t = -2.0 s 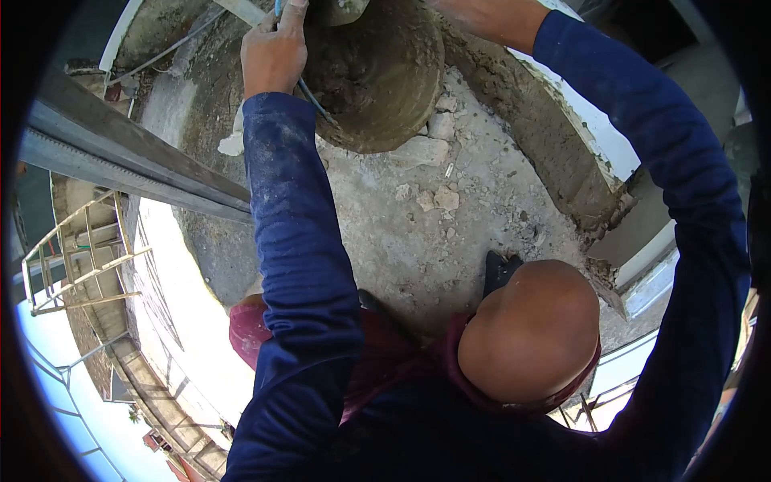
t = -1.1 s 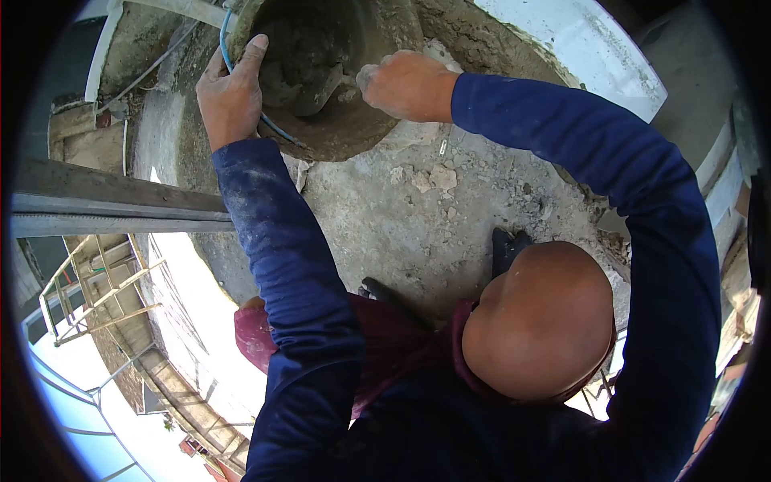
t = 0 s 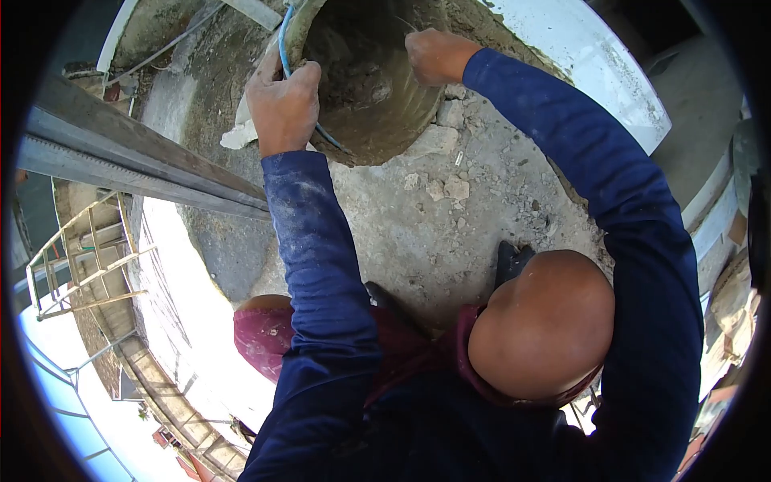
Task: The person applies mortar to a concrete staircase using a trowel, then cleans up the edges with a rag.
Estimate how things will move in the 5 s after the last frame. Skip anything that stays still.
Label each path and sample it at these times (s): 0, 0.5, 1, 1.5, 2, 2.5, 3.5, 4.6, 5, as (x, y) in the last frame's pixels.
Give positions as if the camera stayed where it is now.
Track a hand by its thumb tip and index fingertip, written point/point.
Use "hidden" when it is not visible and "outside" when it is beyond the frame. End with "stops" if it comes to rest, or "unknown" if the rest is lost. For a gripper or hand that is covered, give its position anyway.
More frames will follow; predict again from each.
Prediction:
mortar-caked green bucket with blue wire handle: (367, 75) (345, 61) (301, 41) (296, 44) (298, 45) (294, 50) (312, 39) (302, 43) (297, 45)
pointed steel trowel with wooden handle: (407, 27) (352, 109) (461, 10) (472, 17) (465, 7) outside outside outside outside
left hand: (312, 60)/(297, 38) (285, 71)/(275, 57) (245, 60)/(234, 56) (236, 70)/(230, 64) (240, 73)/(229, 68) (237, 75)/(226, 73) (248, 62)/(235, 60) (238, 71)/(229, 70) (237, 78)/(231, 74)
right hand: (420, 67)/(426, 63) (370, 135)/(376, 136) (480, 43)/(484, 48) (483, 49)/(490, 44) (470, 29)/(477, 27) (495, 1)/(511, 13) outside/(515, 4) outside (520, 0)/outside

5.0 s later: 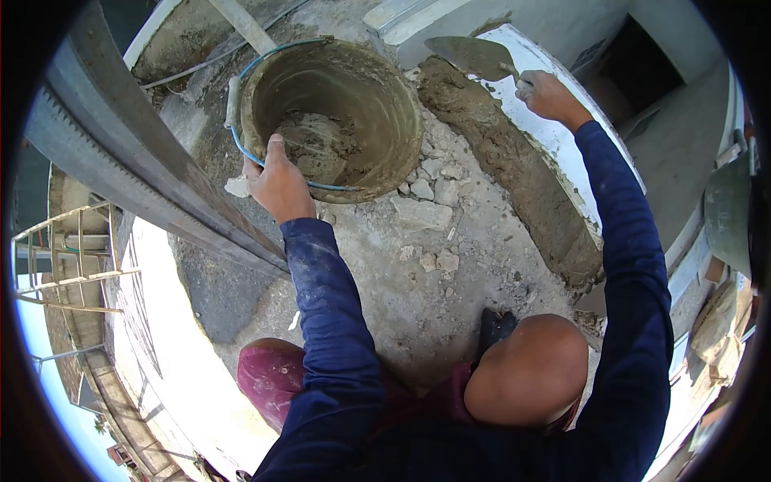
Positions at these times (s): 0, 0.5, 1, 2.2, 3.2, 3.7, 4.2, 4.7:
mortar-caked green bucket with blue wire handle: (330, 120) (328, 123) (332, 123) (334, 122) (344, 123) (343, 125) (348, 124) (352, 126)
pointed steel trowel with wooden handle: (500, 65) (487, 101) (435, 105) (530, 96) (471, 135) (537, 229) (557, 235) (574, 283)
left hand: (273, 140)/(265, 133) (271, 141)/(264, 134) (273, 145)/(262, 141) (276, 142)/(265, 134) (285, 141)/(270, 133) (287, 141)/(268, 136) (291, 142)/(272, 138) (294, 143)/(272, 139)
right hand: (521, 93)/(526, 90) (492, 108)/(498, 117) (433, 96)/(431, 100) (555, 124)/(556, 116) (463, 133)/(457, 142) (529, 234)/(519, 241) (550, 237)/(540, 243) (566, 289)/(558, 292)

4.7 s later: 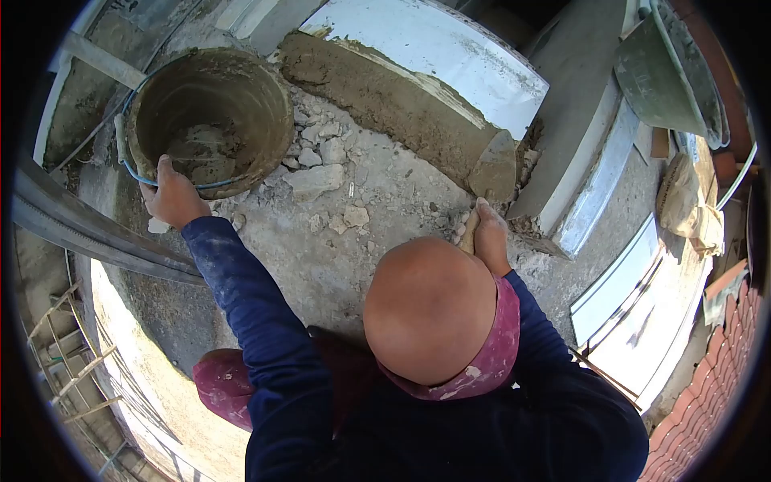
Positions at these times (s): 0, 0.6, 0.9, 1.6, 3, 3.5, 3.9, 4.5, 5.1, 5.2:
mortar-caked green bucket with blue wire handle: (210, 123) (207, 125) (202, 126) (198, 124) (206, 126) (197, 132) (198, 133) (224, 129) (231, 101) (224, 113)
pointed steel trowel with wooden handle: (488, 190) (505, 181) (430, 129) (311, 68) (444, 160) (346, 98) (482, 164) (309, 101) (237, 129) (263, 110)
left hand: (163, 158)/(151, 163) (162, 159)/(152, 161) (159, 160)/(151, 163) (155, 162)/(148, 161) (163, 163)/(151, 164) (155, 169)/(144, 169) (160, 166)/(149, 165) (180, 164)/(164, 140) (177, 161)/(156, 134) (172, 171)/(152, 143)
right hand: (481, 199)/(474, 206) (475, 195)/(487, 197) (398, 148)/(411, 148) (309, 74)/(313, 82) (439, 202)/(438, 202) (352, 119)/(367, 116) (497, 179)/(505, 176) (374, 136)/(368, 118) (285, 142)/(283, 136) (313, 114)/(302, 102)

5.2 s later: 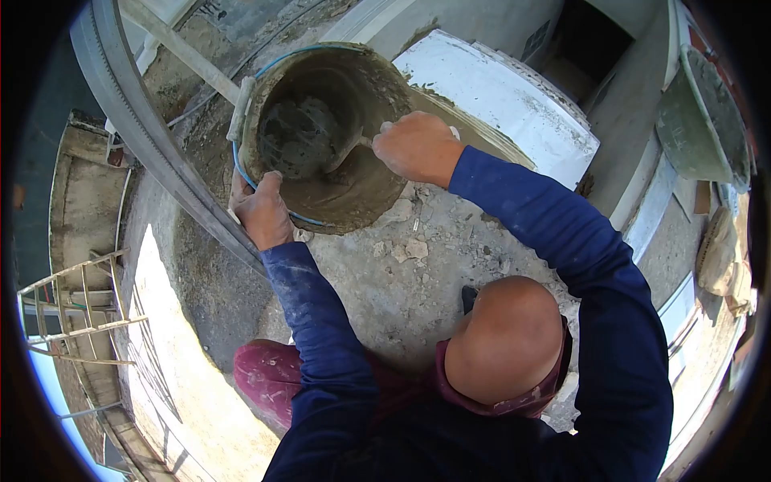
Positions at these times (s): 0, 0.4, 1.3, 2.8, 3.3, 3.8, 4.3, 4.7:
mortar-caked green bucket with blue wire handle: (325, 137) (324, 140) (332, 129) (301, 153) (307, 151) (377, 129) (449, 169) (636, 313)
pointed steel trowel with wooden handle: (355, 141) (367, 75) (368, 180) (427, 145) (553, 241) (605, 124) (731, 206) hidden
left hand: (275, 173)/(258, 146) (276, 172)/(264, 146) (316, 158)/(299, 119) (272, 174)/(254, 155) (280, 170)/(263, 154) (325, 129)/(310, 109) (515, 56)/(462, 30) (732, 197)/(685, 186)
right hand: (397, 152)/(388, 141) (413, 117)/(411, 102) (376, 196)/(380, 189) (424, 157)/(419, 162) (543, 256)/(534, 255) (621, 173)/(599, 172) (654, 264)/(648, 261) unknown

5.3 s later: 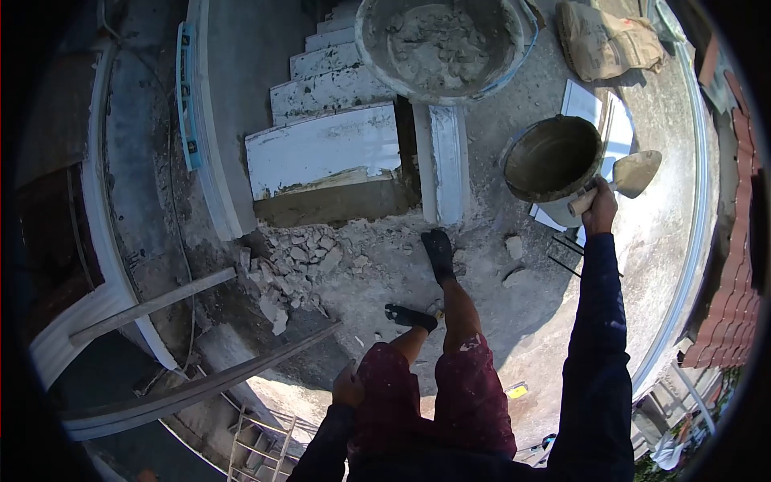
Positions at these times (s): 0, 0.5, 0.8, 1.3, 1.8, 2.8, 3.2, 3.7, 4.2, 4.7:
mortar-caked green bucket with blue wire handle: (554, 163) (531, 146) stops
pointed steel trowel with wooden handle: (619, 181) (522, 63) (457, 62) (466, 63) stops
left hand: (366, 373)/(350, 361) outside outside (404, 309)/(404, 288) (369, 280)/(377, 277) (277, 206)/(283, 206) (206, 213)/(208, 213) outside outside outside
right hand: (597, 177)/(592, 176) (549, 103)/(552, 75) (508, 81)/(513, 60) (443, 160)/(458, 138) (413, 122)/(438, 108) (422, 103)/(433, 102) (451, 113)/(459, 116) (471, 132)/(478, 143) (454, 154)/(461, 167) (432, 175)/(441, 189)

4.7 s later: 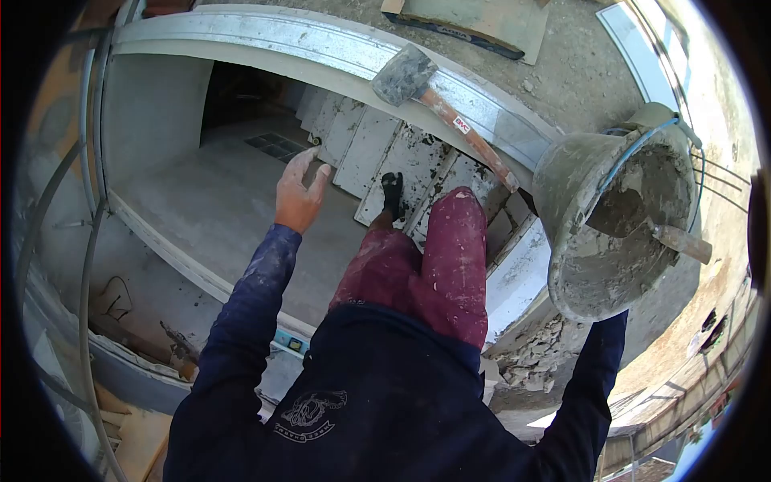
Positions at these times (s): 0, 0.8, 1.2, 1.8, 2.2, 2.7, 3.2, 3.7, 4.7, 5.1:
pointed steel trowel with wooden handle: (646, 225) (674, 237) (677, 244) (622, 392) (475, 289) (421, 210) (495, 200) hidden hidden hidden
left hand: (325, 168)/(316, 151) (317, 35)/(310, 11) (315, 37)/(311, 13) (316, 39)/(313, 12) (310, 50)/(304, 23) (258, 29)/(254, 14) (264, 21)/(265, 5) (252, 24)/(257, 9) (270, 22)/(271, 12) (270, 23)/(269, 12)
right hand: (631, 275)/(636, 268) (665, 255)/(662, 208) (671, 242)/(671, 234) (606, 401)/(610, 392) (420, 293)/(437, 279) (394, 226)/(400, 231) (480, 201)/(491, 200) (486, 168)/(497, 164) (529, 228)/(542, 213) (527, 221)/(539, 213)

